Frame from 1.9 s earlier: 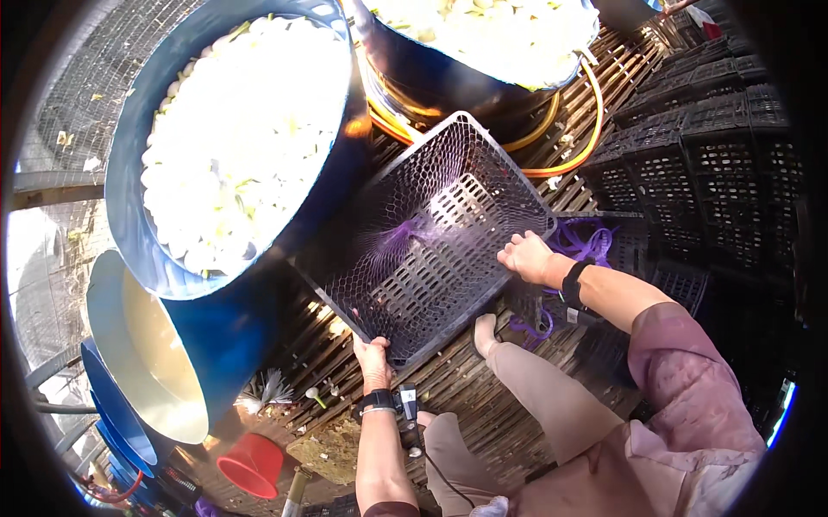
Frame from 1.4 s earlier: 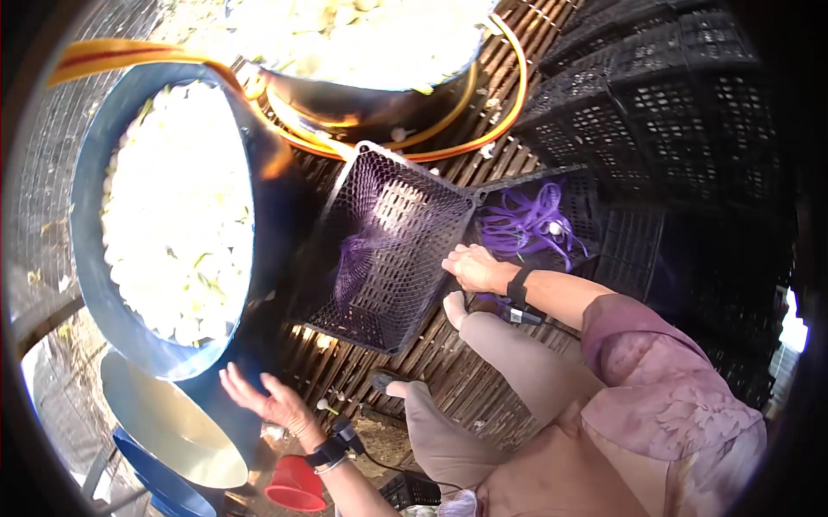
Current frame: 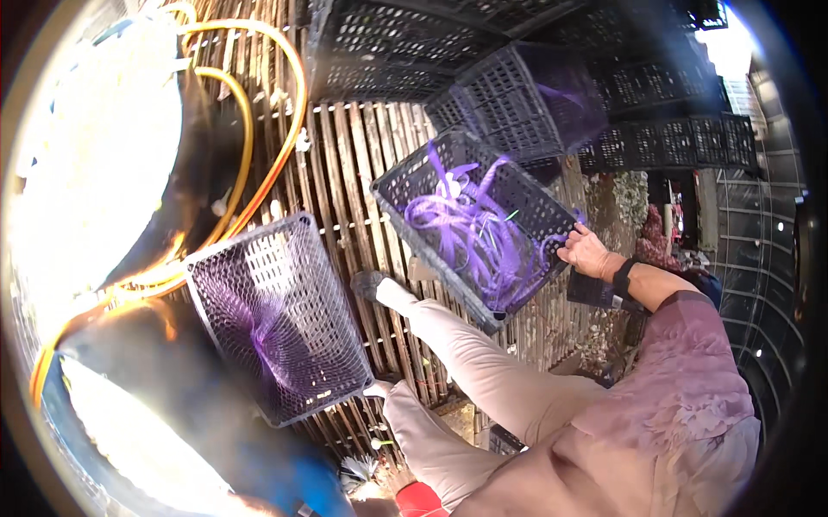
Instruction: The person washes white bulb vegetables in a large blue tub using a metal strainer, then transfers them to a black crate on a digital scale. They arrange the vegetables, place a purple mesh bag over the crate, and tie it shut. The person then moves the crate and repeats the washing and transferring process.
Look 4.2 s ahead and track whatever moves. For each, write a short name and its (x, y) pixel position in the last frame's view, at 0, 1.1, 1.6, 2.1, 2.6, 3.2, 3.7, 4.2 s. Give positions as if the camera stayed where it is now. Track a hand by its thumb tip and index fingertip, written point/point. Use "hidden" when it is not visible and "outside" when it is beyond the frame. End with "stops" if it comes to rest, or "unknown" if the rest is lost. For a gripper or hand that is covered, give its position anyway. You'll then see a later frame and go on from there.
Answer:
black crate of purple mesh bags: (476, 229) (598, 218) hidden hidden hidden hidden hidden hidden
long-handled metal strainer: hidden hidden hidden (199, 465) (152, 495) (125, 412) (187, 444) (181, 469)
left hand: (235, 482)/(223, 493) (261, 501)/(241, 512) (239, 483)/(226, 482) (237, 472)/(244, 475) (235, 476)/(244, 481) (231, 478)/(239, 481) (236, 473)/(243, 477) (242, 481)/(248, 484)
right hand: (572, 260)/(569, 258) (599, 281)/(592, 276) (287, 375)/(276, 372) (211, 469)/(215, 469) (197, 509)/(188, 492) (94, 354)/(94, 346) (201, 439)/(200, 436) (197, 458)/(196, 455)

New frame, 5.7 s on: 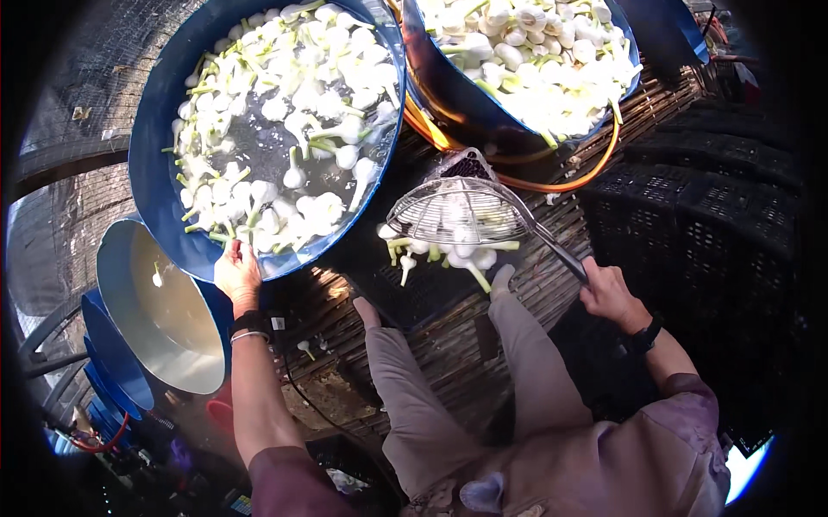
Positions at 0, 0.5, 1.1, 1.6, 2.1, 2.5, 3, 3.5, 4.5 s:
long-handled metal strainer: (479, 215) (451, 69) (274, 107) (458, 132) (709, 113) (646, 18) (618, 14) (610, 17) (625, 19)
left hand: (244, 245)/(246, 250) (270, 239)/(263, 237) (266, 237)/(266, 241) (268, 227)/(260, 230) (392, 241)/(382, 205) (478, 192)/(477, 181) (561, 78)/(555, 72) (564, 72)/(562, 73) (378, 228)/(377, 230)
right hand: (585, 289)/(585, 270) (601, 238)/(598, 212) (400, 164)/(399, 154) (618, 344)/(618, 316) (682, 265)/(692, 217) (659, 76)/(656, 71) (619, 59)/(619, 61) (615, 64)/(620, 50) (621, 60)/(619, 62)

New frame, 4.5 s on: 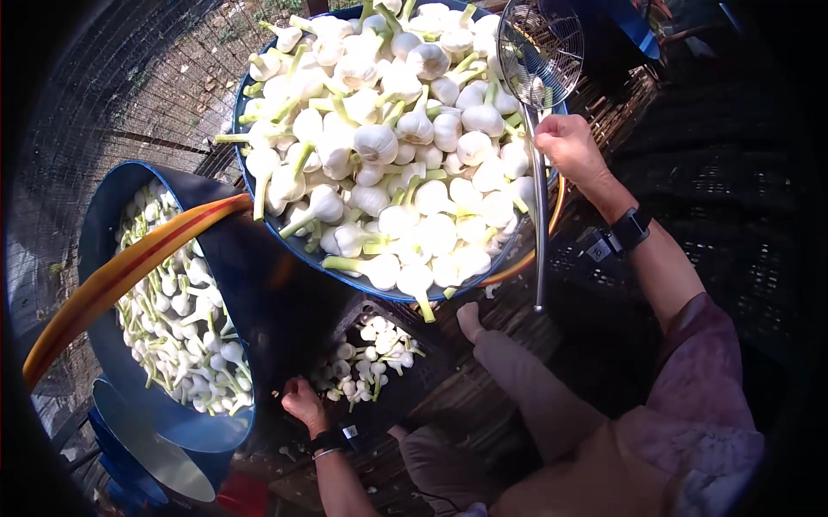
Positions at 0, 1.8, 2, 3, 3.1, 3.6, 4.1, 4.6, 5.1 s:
black crate lined with purple mesh: (375, 366) (371, 368) (381, 353) (394, 353) stops
handful of garlic bulbs: hidden hidden hidden (422, 248) (424, 246) (411, 287) hidden hidden hidden
handful of garlic bulbs: hidden hidden hidden hidden hidden hidden (409, 241) (410, 252) (406, 357)
left hand: (300, 380)/(300, 379) (342, 439)/(340, 433) (340, 437)/(337, 429) (400, 205)/(364, 204) (398, 191)/(381, 194) (410, 288)/(404, 262) (344, 202)/(305, 193) (380, 206)/(370, 209) (393, 368)/(388, 324)
right hand: (537, 140)/(536, 142) (421, 330)/(420, 325) (441, 315)/(442, 309) (450, 222)/(442, 215) (456, 241)/(445, 229) (430, 322)/(428, 256) (463, 199)/(469, 197) (428, 213)/(415, 212) (414, 375)/(401, 312)

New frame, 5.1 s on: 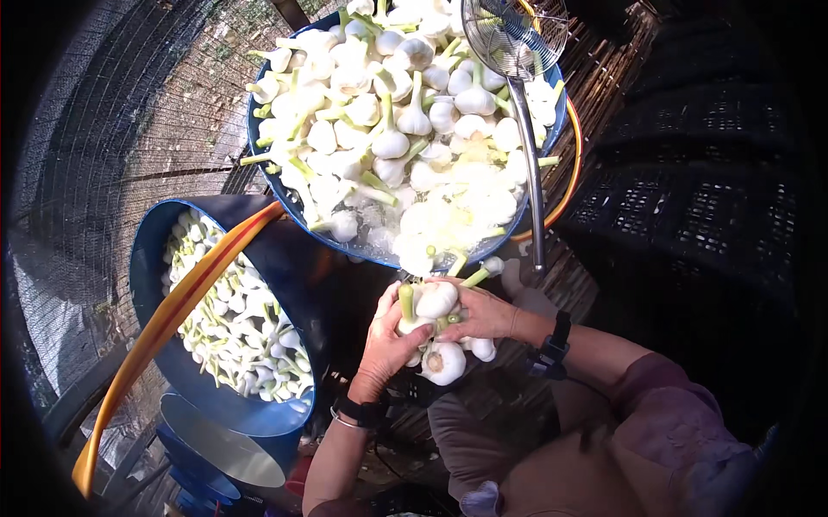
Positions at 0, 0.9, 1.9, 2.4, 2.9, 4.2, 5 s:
handful of garlic bulbs: hidden hidden hidden hidden hidden (439, 223) (426, 262)
left hand: (426, 334)/(417, 297) (395, 198)/(382, 195) (370, 185)/(343, 191) (403, 186)/(401, 194) (407, 190)/(415, 190) (402, 196)/(397, 192) (403, 256)/(402, 236)
right hand: (444, 337)/(426, 284) (435, 185)/(420, 187) (464, 171)/(468, 180) (454, 181)/(457, 187) (445, 201)/(437, 186) (458, 191)/(458, 195) (436, 238)/(420, 220)

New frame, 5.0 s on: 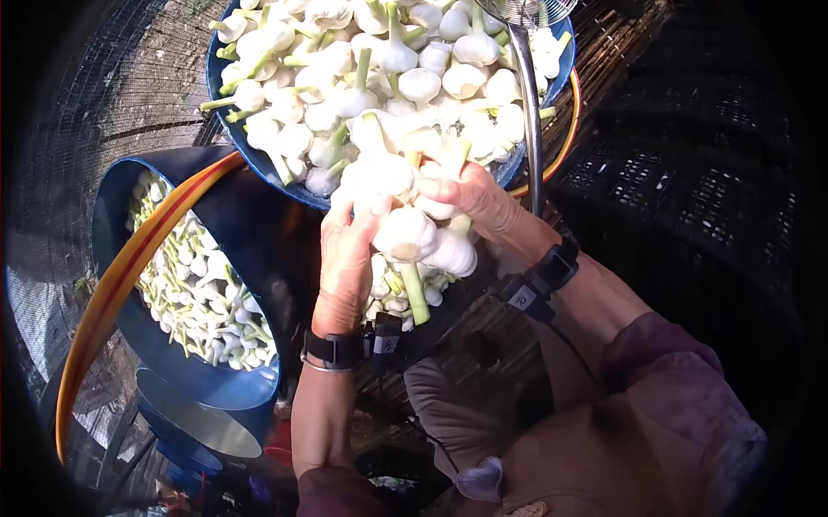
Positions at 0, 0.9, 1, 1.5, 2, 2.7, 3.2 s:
handful of garlic bulbs: hidden (409, 174) (404, 174) (410, 179) (408, 221) hidden hidden
left hand: (381, 204)/(381, 180) (349, 132)/(328, 141) (346, 135)/(340, 138) (372, 136)/(378, 135) (404, 214)/(392, 185) (352, 126)/(306, 116) (364, 155)/(317, 142)
right hand: (423, 184)/(404, 162) (456, 126)/(442, 127) (441, 122)/(426, 129) (437, 141)/(428, 152) (416, 194)/(397, 183) (382, 89)/(384, 43) (447, 131)/(444, 76)

